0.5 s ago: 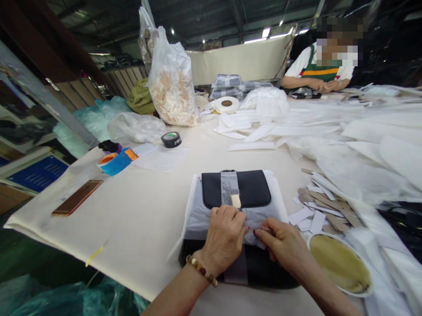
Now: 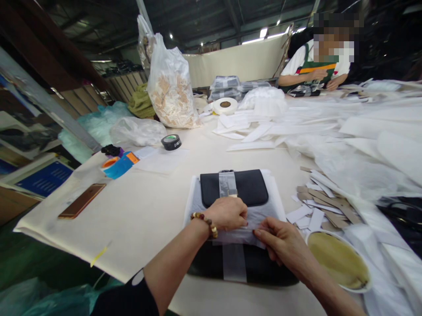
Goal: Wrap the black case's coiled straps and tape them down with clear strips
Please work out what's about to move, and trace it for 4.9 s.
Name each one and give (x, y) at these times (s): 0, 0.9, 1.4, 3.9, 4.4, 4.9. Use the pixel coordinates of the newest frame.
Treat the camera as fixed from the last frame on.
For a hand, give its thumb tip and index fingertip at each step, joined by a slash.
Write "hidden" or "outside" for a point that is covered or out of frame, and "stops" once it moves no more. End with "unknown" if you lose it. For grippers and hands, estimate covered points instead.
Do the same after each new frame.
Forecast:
coiled strap wrapped in white tissue paper: (241, 235) (247, 233) (250, 233) (255, 234) (258, 235) (252, 233)
right hand: (256, 230)/(262, 238) (260, 226)/(266, 237) (261, 226)/(267, 234) (285, 269)/(299, 289) (265, 225)/(276, 235) (256, 224)/(270, 226)

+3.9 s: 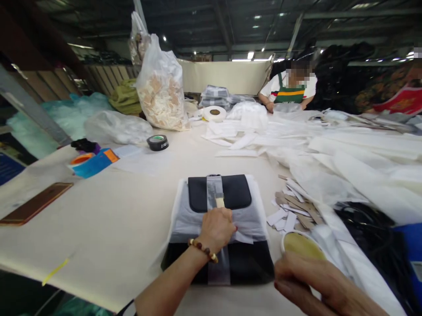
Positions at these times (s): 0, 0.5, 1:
right hand: (268, 265)/(279, 283) (250, 227)/(259, 236) (242, 226)/(254, 229)

